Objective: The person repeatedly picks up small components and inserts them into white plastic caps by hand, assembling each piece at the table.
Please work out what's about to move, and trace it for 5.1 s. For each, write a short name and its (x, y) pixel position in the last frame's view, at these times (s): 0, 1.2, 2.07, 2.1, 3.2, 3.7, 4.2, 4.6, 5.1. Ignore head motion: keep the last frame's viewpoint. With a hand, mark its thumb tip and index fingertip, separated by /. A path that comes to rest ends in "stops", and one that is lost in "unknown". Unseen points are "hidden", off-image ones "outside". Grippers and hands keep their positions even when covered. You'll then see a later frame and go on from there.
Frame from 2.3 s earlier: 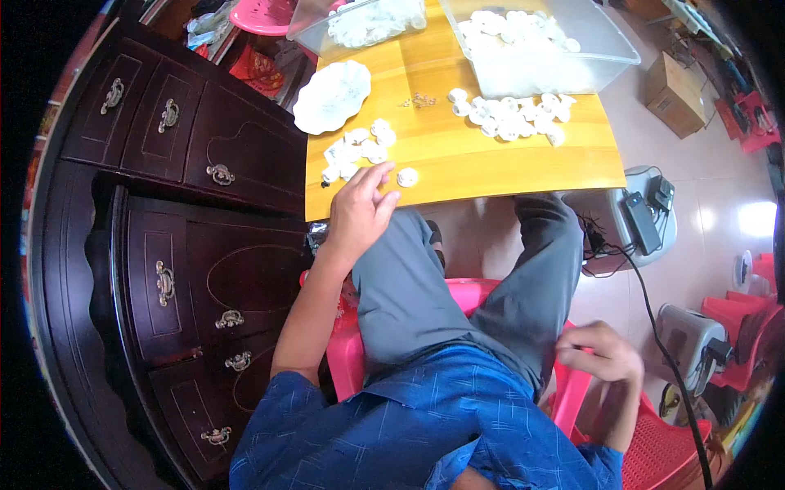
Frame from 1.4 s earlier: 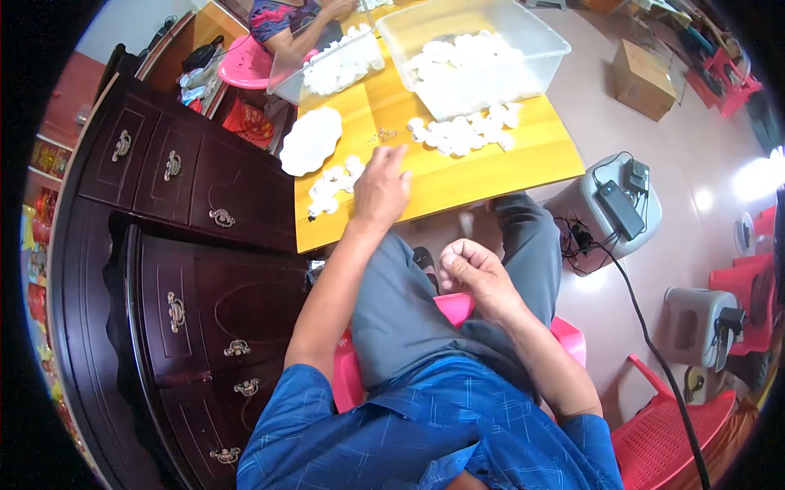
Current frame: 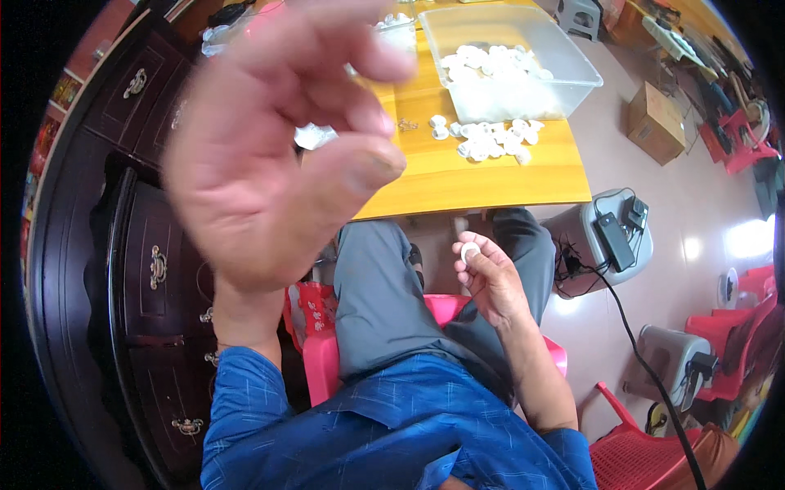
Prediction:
white plastic cap: (470, 252) (464, 272) (471, 256) (471, 256) (462, 252) (451, 253) (489, 232) (530, 234) (491, 261)
left hand: (363, 156)/(344, 34) (297, 225)/(243, 108) (402, 137)/(403, 128) (402, 137)/(403, 129) (395, 137)/(392, 136) (424, 250)/(431, 243) (418, 249)/(423, 244) (437, 251)/(437, 249) (459, 259)/(459, 257)
right hand: (470, 249)/(464, 236) (457, 270)/(454, 258) (474, 250)/(467, 241) (475, 249)/(467, 241) (458, 257)/(459, 239) (448, 265)/(447, 243) (484, 242)/(486, 222) (524, 239)/(526, 219) (492, 257)/(490, 237)

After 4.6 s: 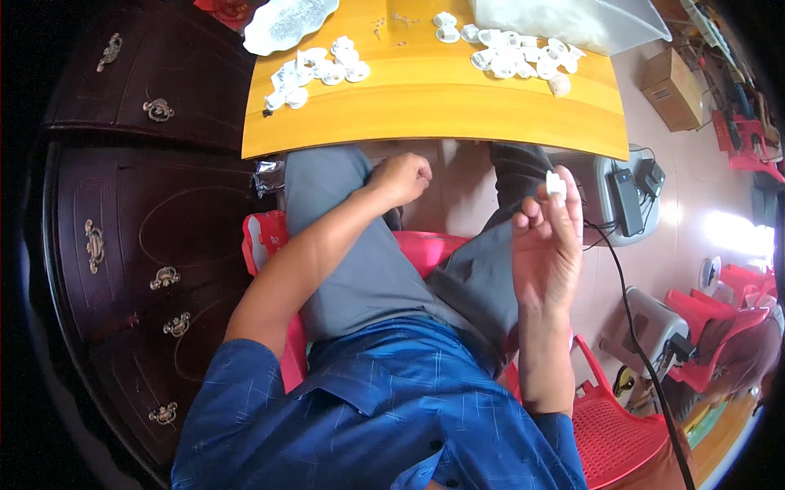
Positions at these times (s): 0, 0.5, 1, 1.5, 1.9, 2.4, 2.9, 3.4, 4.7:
white plastic cap: (556, 185) (513, 204) (460, 205) (452, 210) (480, 212) (540, 203) (574, 206) (546, 202) (478, 194)
left hand: (424, 180)/(424, 177) (445, 186)/(445, 183) (439, 187)/(440, 184) (454, 175)/(452, 173) (460, 178)/(459, 177) (476, 173)/(479, 161) (481, 176)/(487, 170) (471, 175)/(475, 170) (419, 203)/(418, 200)
right hand: (559, 198)/(559, 168) (517, 217)/(511, 186) (455, 213)/(456, 181) (450, 224)/(448, 193) (486, 225)/(470, 190) (551, 220)/(530, 185) (591, 217)/(570, 183) (552, 214)/(535, 177) (475, 207)/(475, 174)

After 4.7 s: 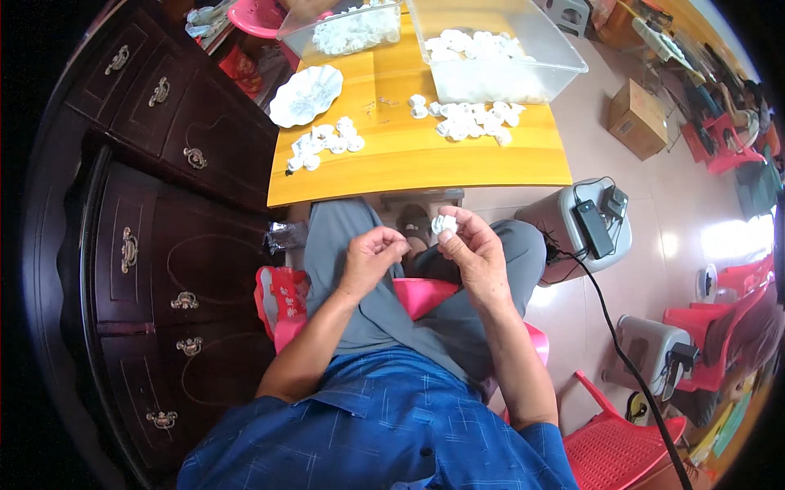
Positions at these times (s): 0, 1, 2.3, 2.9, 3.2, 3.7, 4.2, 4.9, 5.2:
white plastic cap: (444, 225) (430, 231) (431, 234) (433, 235) (432, 235) (431, 233) (430, 235) stops
tiny metal component: (406, 240) (419, 238) (423, 235) hidden hidden hidden hidden hidden hidden
left hand: (405, 245)/(404, 243) (413, 231)/(415, 229) (420, 222)/(414, 226) (425, 226)/(415, 228) (424, 226)/(414, 229) (423, 225)/(411, 226) (427, 221)/(412, 226) (422, 228)/(407, 230) (422, 229)/(404, 230)
right hand: (442, 234)/(441, 212) (425, 247)/(423, 219) (425, 250)/(425, 218) (428, 246)/(428, 216) (426, 248)/(426, 217) stops

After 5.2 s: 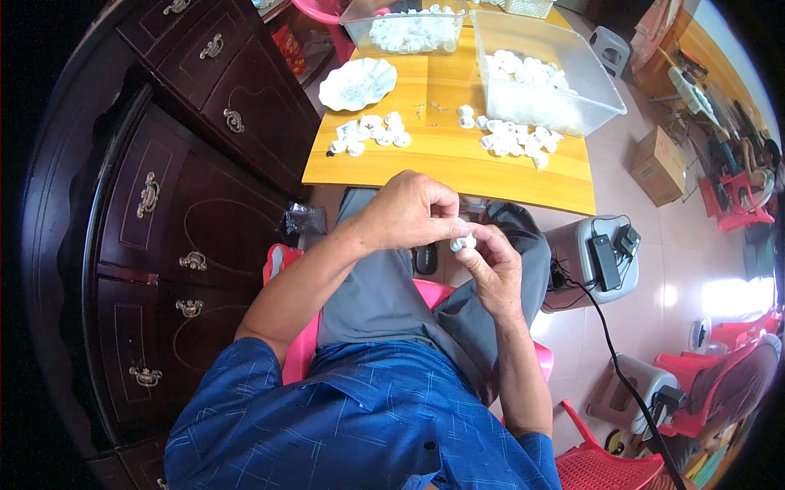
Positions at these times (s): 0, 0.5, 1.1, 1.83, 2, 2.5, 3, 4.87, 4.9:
white plastic cap: (464, 243) (470, 242) (473, 238) (379, 162) (379, 155) hidden hidden hidden hidden
bunch of white plastic caps: (370, 132) (370, 132) (370, 132) (370, 132) (370, 132) (372, 142) (377, 146) outside outside
left hand: (461, 230)/(443, 228) (474, 239)/(451, 230) (460, 232)/(468, 227) (375, 162)/(373, 160) (379, 160)/(375, 141) (383, 162)/(372, 119) (388, 158)/(385, 133) outside outside
right hand: (458, 250)/(461, 225) (468, 244)/(468, 225) (474, 243)/(468, 227) (445, 225)/(464, 188) (426, 181)/(437, 145) (379, 142)/(382, 121) (390, 142)/(396, 135) (391, 157)/(400, 147) (391, 156)/(401, 147)

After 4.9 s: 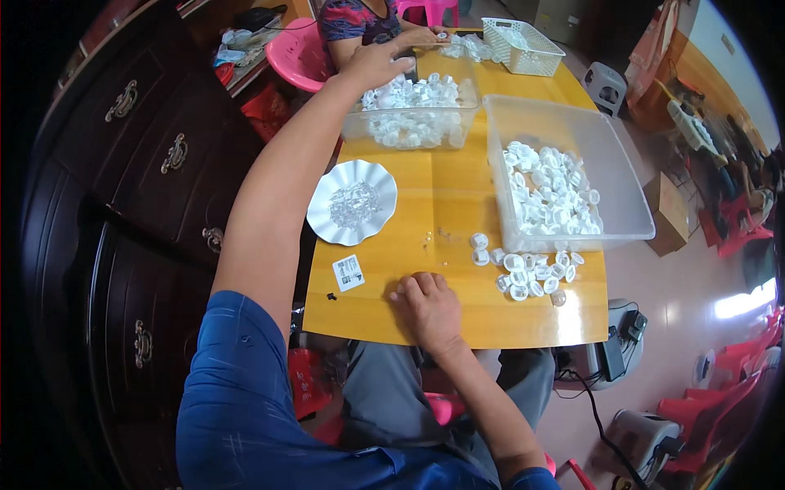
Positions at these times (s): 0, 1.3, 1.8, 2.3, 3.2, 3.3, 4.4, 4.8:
small handful of white plastic caps: hidden (406, 314) (355, 104) hidden hidden hidden hidden hidden
white plastic cap: (480, 241) (480, 241) (480, 241) (480, 241) (486, 311) (487, 318) (464, 382) (461, 383)
left hand: (412, 59)/(397, 54) (366, 290)/(394, 292) (351, 69)/(362, 79) (460, 216)/(463, 204) (481, 311)/(485, 300) (480, 320)/(485, 310) (441, 253)/(450, 240) (437, 342)/(442, 337)
right hand: (397, 296)/(407, 287) (344, 363)/(352, 338) (423, 371)/(426, 362) (447, 381)/(447, 373) (474, 365)/(465, 354) (479, 362)/(469, 351) (474, 375)/(460, 362) (459, 387)/(457, 365)

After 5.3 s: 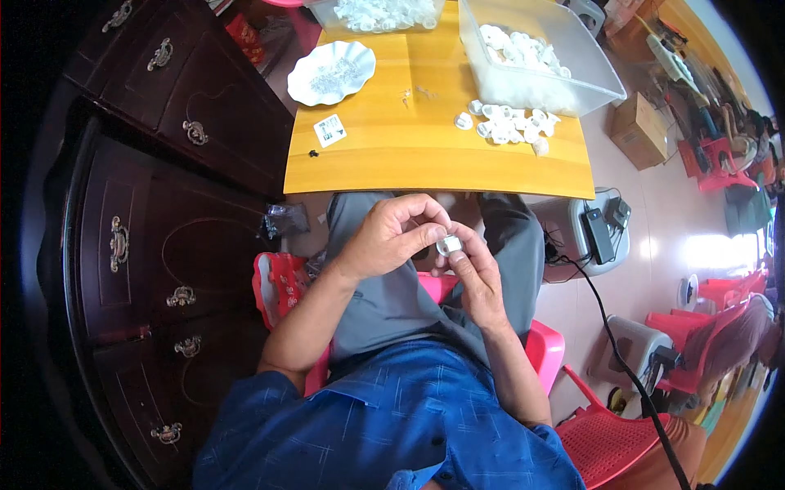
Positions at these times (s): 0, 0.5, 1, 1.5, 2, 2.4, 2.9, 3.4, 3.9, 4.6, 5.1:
white plastic cap: (449, 245) (451, 251) (452, 251) (453, 251) (453, 248) (453, 246) (453, 243) (452, 240) (440, 234) (435, 129) (435, 129)
left hand: (444, 232)/(446, 228) (451, 242)/(453, 241) (450, 243)/(450, 240) (445, 244)/(446, 239) (443, 236)/(443, 231) (442, 233)/(443, 232) (441, 235)/(444, 234) (441, 237)/(444, 233) (433, 230)/(434, 229) (409, 115)/(411, 97) (403, 108)/(400, 105)
right hand: (453, 251)/(443, 226) (462, 256)/(446, 234) (461, 254)/(445, 234) (462, 251)/(445, 236) (459, 250)/(446, 235) (449, 257)/(447, 234) (453, 251)/(449, 230) (453, 247)/(447, 229) (442, 242)/(436, 224) (531, 148)/(549, 134) (534, 151)/(541, 150)

